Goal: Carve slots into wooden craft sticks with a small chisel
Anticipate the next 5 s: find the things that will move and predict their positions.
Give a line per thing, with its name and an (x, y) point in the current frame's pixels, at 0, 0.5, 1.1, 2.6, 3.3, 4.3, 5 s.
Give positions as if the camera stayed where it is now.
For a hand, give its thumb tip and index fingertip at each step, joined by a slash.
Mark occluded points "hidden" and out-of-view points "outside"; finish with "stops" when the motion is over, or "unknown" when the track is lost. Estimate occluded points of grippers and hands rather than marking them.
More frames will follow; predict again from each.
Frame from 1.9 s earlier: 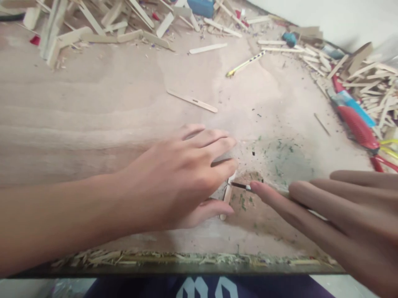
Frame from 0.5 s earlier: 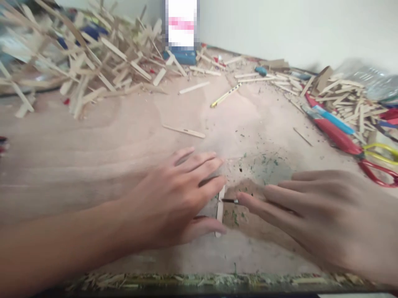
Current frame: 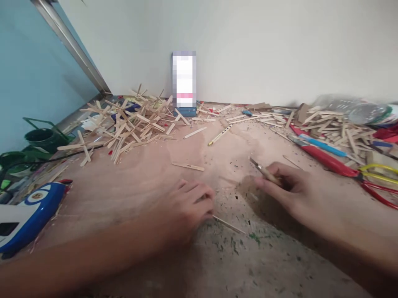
small wooden-handled chisel: (266, 173) (227, 174) (228, 177) (222, 173) (304, 121) (342, 108) (291, 193)
notched wooden craft stick: (226, 223) (211, 184) (213, 200) hidden hidden hidden hidden
left hand: (209, 207)/(208, 217) (205, 182)/(203, 189) (203, 203)/(206, 208) (146, 134)/(123, 90) (193, 192)/(205, 190) (195, 189)/(204, 189) (240, 213)/(237, 227)
right hand: (250, 179)/(268, 193) (216, 187)/(222, 188) (217, 196)/(227, 191) (213, 180)/(211, 178) (285, 123)/(290, 118) (315, 120)/(319, 114) (265, 226)/(266, 240)

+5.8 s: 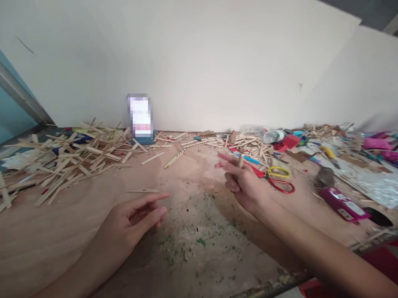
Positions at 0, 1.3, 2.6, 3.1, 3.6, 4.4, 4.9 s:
small wooden-handled chisel: (241, 161) (214, 170) stops
yellow pencil: (174, 159) (174, 159) (174, 159) (174, 159) (184, 174) (205, 207) (208, 214)
left hand: (170, 208)/(170, 199) (167, 201)/(168, 220) unknown
right hand: (211, 168)/(209, 168) (203, 177)/(204, 170) (229, 156)/(231, 153) (189, 164)/(187, 155) (169, 166)/(168, 154) (175, 218)/(175, 214) (177, 227)/(181, 229)

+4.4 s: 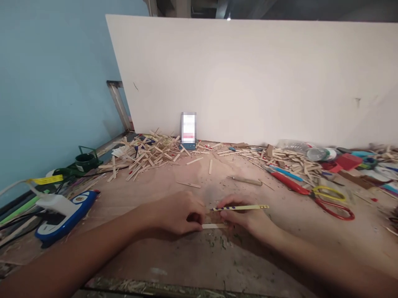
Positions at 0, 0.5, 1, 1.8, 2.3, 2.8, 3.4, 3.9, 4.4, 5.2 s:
left hand: (203, 233)/(203, 224) (207, 228)/(204, 222) (205, 226)/(200, 226) (204, 220)/(199, 226) stops
right hand: (214, 210)/(212, 209) (218, 216)/(219, 221) (218, 214)/(218, 220) (219, 219)/(218, 221) (218, 215)/(219, 218) (218, 217)/(218, 220) stops

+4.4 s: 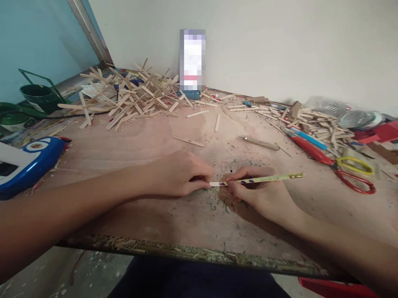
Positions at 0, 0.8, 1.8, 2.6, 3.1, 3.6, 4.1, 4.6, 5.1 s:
pencil-marked wooden craft stick: (216, 184) (215, 184) (221, 184) (227, 172) (227, 171) (228, 170) (224, 173) (221, 181) (216, 181)
yellow pencil: (263, 179) (261, 180) (271, 172) (278, 188) (277, 186) (280, 184) (272, 182) (282, 177) (263, 176)
left hand: (206, 184)/(201, 190) (206, 184)/(201, 190) (207, 182)/(203, 190) (221, 175)/(210, 190) (214, 171)/(220, 172) (215, 172)/(220, 171) (213, 174)/(213, 179) (209, 176)/(210, 182) (208, 179)/(204, 187)
right hand: (227, 185)/(228, 190) (226, 186)/(225, 189) (234, 172)/(238, 178) (233, 171)/(234, 189) (233, 176)/(238, 176) (236, 176)/(241, 176) (235, 170)/(231, 164) (242, 163)/(233, 154) (224, 183)/(225, 184)

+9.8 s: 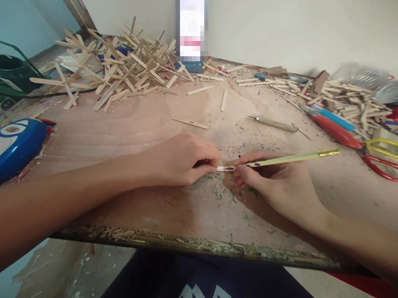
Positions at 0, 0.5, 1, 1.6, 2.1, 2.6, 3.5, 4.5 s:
right hand: (233, 167)/(235, 170) (233, 169)/(235, 171) (235, 169)/(234, 172) (234, 172)/(235, 174) (238, 172)/(237, 175) (238, 173)/(237, 176) (240, 168)/(240, 165) (240, 171)/(243, 172)

